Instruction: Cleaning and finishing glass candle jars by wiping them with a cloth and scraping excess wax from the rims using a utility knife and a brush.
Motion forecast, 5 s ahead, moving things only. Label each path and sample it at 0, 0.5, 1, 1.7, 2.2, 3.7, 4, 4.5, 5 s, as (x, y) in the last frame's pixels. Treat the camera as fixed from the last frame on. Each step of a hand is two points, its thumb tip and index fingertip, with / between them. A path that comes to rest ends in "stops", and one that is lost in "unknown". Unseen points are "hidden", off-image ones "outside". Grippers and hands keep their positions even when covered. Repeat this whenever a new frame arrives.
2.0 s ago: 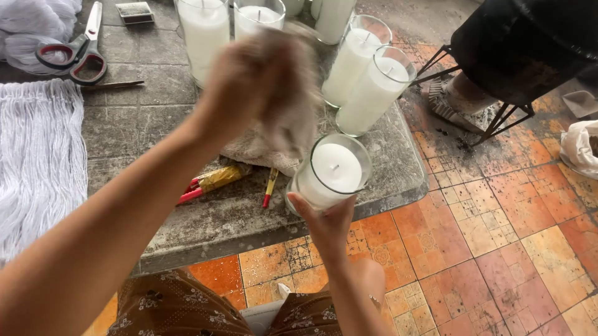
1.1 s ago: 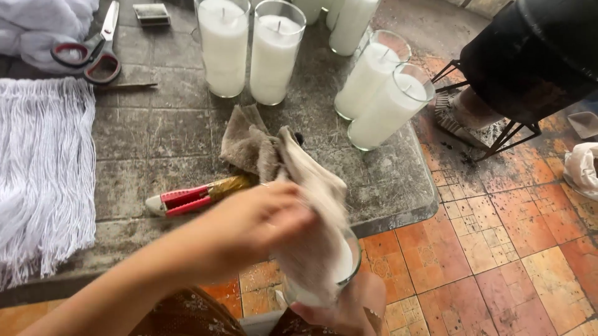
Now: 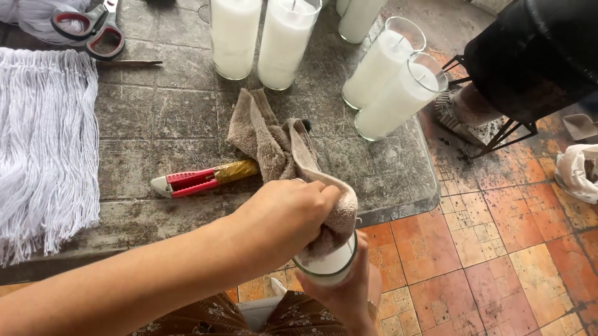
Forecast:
white candle in glass jar: (329, 261) (364, 271) (356, 214) (352, 181) hidden (375, 238) (376, 269) (365, 188) (376, 177)
beige cloth: (290, 159) (245, 154) (271, 154) (277, 150) (318, 161) (270, 202) (272, 185) (267, 158) (287, 169)
left hand: (318, 215)/(324, 204) (219, 169)/(239, 140) (258, 160)/(267, 121) (271, 162)/(275, 148) (368, 203)/(374, 193) (292, 229)/(300, 175) (303, 196)/(325, 193) (222, 108)/(250, 116) (351, 161)/(370, 149)
right hand: (300, 275)/(350, 231) (331, 256)/(380, 237) (310, 231)/(367, 201) (361, 183)/(348, 163) (386, 193)/(345, 169) (361, 259)/(371, 197) (320, 265)/(389, 223) (325, 207)/(374, 177) (327, 204)/(372, 167)

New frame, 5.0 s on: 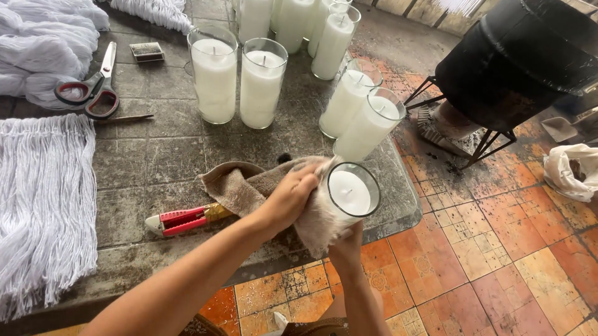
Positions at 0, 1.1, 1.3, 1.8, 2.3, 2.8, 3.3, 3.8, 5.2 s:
white candle in glass jar: (349, 196) (320, 119) (318, 110) (317, 104) (316, 104) (324, 118) stops
white candle in glass jar: (262, 84) (262, 84) (262, 84) (262, 84) (262, 84) (262, 84) (262, 84) (266, 84) (354, 187)
beige cloth: (266, 196) (245, 173) (246, 171) (243, 171) (242, 175) (239, 175) (235, 169) (102, 157) (144, 147)
left hand: (321, 183)/(337, 172) (218, 150)/(223, 141) (220, 152)/(224, 142) (220, 150)/(225, 142) (219, 153)/(222, 144) (216, 151)/(218, 141) (199, 139)/(204, 134) (114, 164)/(129, 156) (207, 186)/(201, 153)
right hand: (308, 225)/(346, 187) (298, 127)/(345, 121) (297, 116)/(343, 116) (295, 111)/(339, 109) (295, 114)/(335, 105) (291, 132)/(332, 123) (279, 136)/(326, 110) (239, 89)/(284, 73) (321, 204)/(341, 171)

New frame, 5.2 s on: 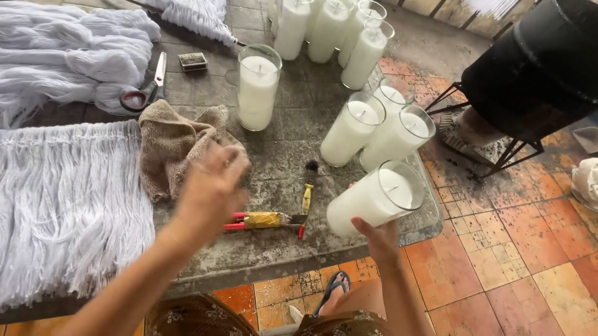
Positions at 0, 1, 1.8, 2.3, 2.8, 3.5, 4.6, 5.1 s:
white candle in glass jar: (376, 199) (338, 208) (348, 201) (349, 201) (353, 201) (354, 209) (342, 287) (349, 304)
red utility knife with yellow tape: (254, 220) (315, 191) (274, 215) (271, 212) (273, 215) (323, 245) (294, 264) (298, 270)
left hand: (242, 191)/(238, 161) (314, 200)/(326, 181) (348, 219)/(348, 194) (352, 233)/(345, 194) (354, 234)/(345, 192) (339, 257)/(322, 255) (332, 269)/(305, 264) (337, 275)/(310, 272)
right hand: (346, 215)/(364, 184) (324, 240)/(338, 193) (319, 237)/(338, 192) (323, 238)/(345, 187) (326, 238)/(350, 181) (368, 227)/(351, 190) (361, 280)/(322, 268) (369, 293)/(329, 288)

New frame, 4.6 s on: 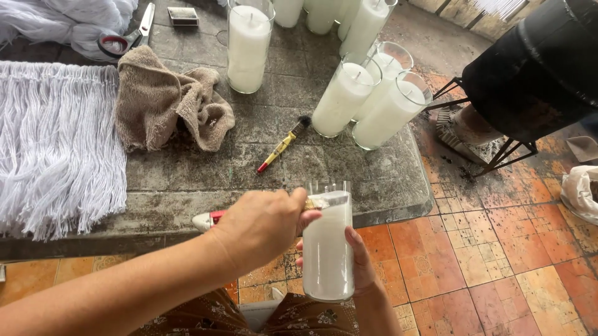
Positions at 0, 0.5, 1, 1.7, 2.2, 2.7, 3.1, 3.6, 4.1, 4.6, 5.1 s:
white candle in glass jar: (328, 243) (335, 261) (344, 265) (363, 252) (358, 221) (359, 209) (373, 206) (337, 231) (289, 241) (281, 244) (297, 236)
beige cloth: (170, 103) (170, 103) (170, 103) (170, 103) (170, 103) (170, 103) (170, 103) (170, 103) (219, 139) (210, 143) (226, 138)
red utility knife with yellow tape: (280, 207) (284, 217) (284, 210) (291, 190) (308, 238) (302, 269) (296, 250) (259, 198) (256, 199) (252, 200) (247, 202)
left hand: (319, 211)/(292, 208) (324, 220)/(297, 218) (325, 209)/(300, 213) (298, 197)/(288, 210) (332, 246)/(306, 244) (341, 283)/(310, 268) (323, 257)/(291, 254) (279, 193)/(268, 176) (272, 181)/(270, 180) (275, 183)/(272, 181) (197, 111)/(202, 133)
right hand: (349, 229)/(310, 221) (356, 245)/(315, 243) (356, 261)/(330, 248) (364, 261)/(367, 226) (393, 212)/(328, 205) (392, 197)/(331, 195) (401, 210)/(360, 185) (369, 227)/(314, 205) (311, 224)/(270, 225) (292, 231)/(266, 225) (307, 234)/(286, 213)

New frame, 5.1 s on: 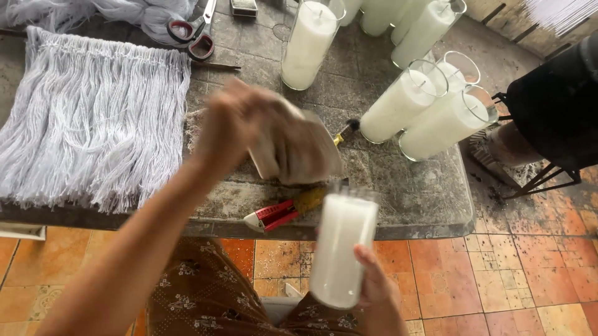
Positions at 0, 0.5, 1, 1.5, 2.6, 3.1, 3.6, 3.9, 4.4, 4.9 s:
white candle in glass jar: (343, 247) (410, 196) (409, 190) (378, 226) (428, 218) (404, 201) (400, 202) (398, 204) (398, 202) (394, 200)
beige cloth: (285, 140) (243, 125) stops
red utility knife with yellow tape: (294, 205) (288, 195) (349, 184) (329, 233) (341, 225) (332, 216) (339, 219) (339, 231) (323, 228) (322, 223)
left hand: (263, 111)/(267, 134) (300, 203)/(316, 181) (355, 202)/(359, 189) (358, 204)/(358, 217) (334, 254)/(357, 212) (312, 238)/(347, 208) (309, 252)/(340, 222) (331, 245)/(339, 242) (306, 255)/(342, 218) (299, 253)/(341, 219)
right hand: (357, 247)/(331, 221) (374, 211)/(420, 181) (355, 202)/(405, 185) (377, 214)/(394, 197) (468, 223)/(447, 191) (439, 201)/(418, 178) (430, 205)/(407, 179) (430, 207)/(406, 180) (429, 200)/(405, 178) (424, 198)/(406, 178)

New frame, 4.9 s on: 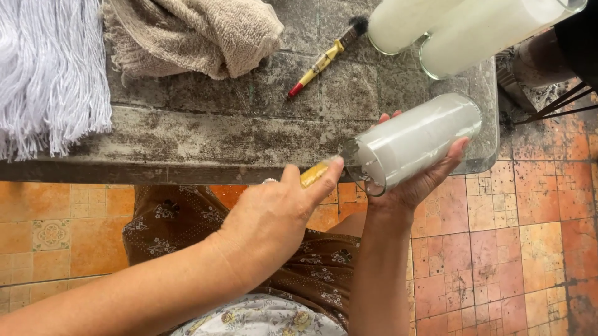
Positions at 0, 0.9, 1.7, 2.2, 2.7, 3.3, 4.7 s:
white candle in glass jar: (414, 143) (420, 151) (419, 152) (426, 150) (427, 153) (437, 143) (426, 154)
red utility knife with yellow tape: (313, 175) (331, 184) (332, 199) (316, 190) (341, 198) (313, 191) (325, 205)
left hand: (284, 213)/(339, 168) (292, 219)/(348, 178) (299, 230)/(349, 190) (292, 224)/(343, 171) (308, 239)/(352, 193) (299, 222)/(341, 168) (299, 230)/(352, 189)
right hand: (463, 143)/(431, 110) (470, 159)/(418, 118) (469, 159)/(420, 117) (484, 152)/(452, 113) (475, 150)/(453, 111) (482, 162)/(453, 107) (483, 161)/(449, 118)

